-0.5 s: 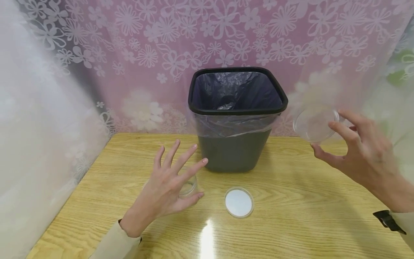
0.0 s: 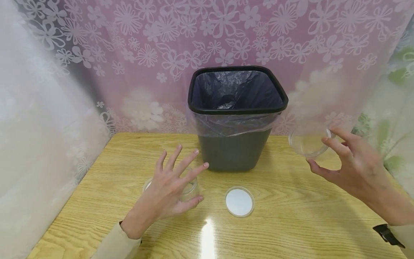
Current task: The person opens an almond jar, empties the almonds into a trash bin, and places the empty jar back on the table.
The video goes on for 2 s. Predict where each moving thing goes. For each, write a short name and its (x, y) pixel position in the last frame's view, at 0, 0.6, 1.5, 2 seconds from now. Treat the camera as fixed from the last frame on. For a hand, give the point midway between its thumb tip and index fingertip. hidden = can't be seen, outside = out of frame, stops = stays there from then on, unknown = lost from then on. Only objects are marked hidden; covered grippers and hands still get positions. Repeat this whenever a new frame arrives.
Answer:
clear plastic jar: (310, 140) (298, 156) (280, 178) (271, 186)
left hand: (210, 181) (211, 188) (217, 195) (220, 198)
right hand: (322, 151) (310, 167) (293, 183) (285, 190)

